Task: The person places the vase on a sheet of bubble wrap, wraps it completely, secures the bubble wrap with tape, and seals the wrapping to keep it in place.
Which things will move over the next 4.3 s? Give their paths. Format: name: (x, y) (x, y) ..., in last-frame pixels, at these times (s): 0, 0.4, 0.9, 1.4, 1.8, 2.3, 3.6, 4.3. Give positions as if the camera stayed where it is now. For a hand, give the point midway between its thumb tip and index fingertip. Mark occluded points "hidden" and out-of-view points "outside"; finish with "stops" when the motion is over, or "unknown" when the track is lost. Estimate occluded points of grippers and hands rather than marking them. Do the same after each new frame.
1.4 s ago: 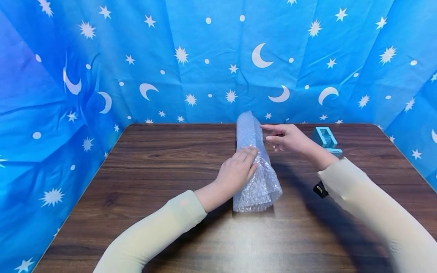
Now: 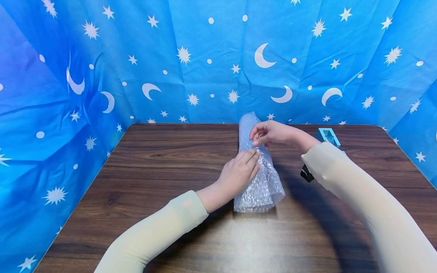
piece of clear tape: (253, 141) (253, 143) (252, 146) (256, 145) (259, 147) (260, 148) hidden hidden
left hand: (249, 158) (250, 159) (250, 159) (249, 158) (248, 158) (248, 158) (240, 153) unknown
right hand: (243, 143) (244, 145) (240, 146) (245, 143) (256, 148) stops

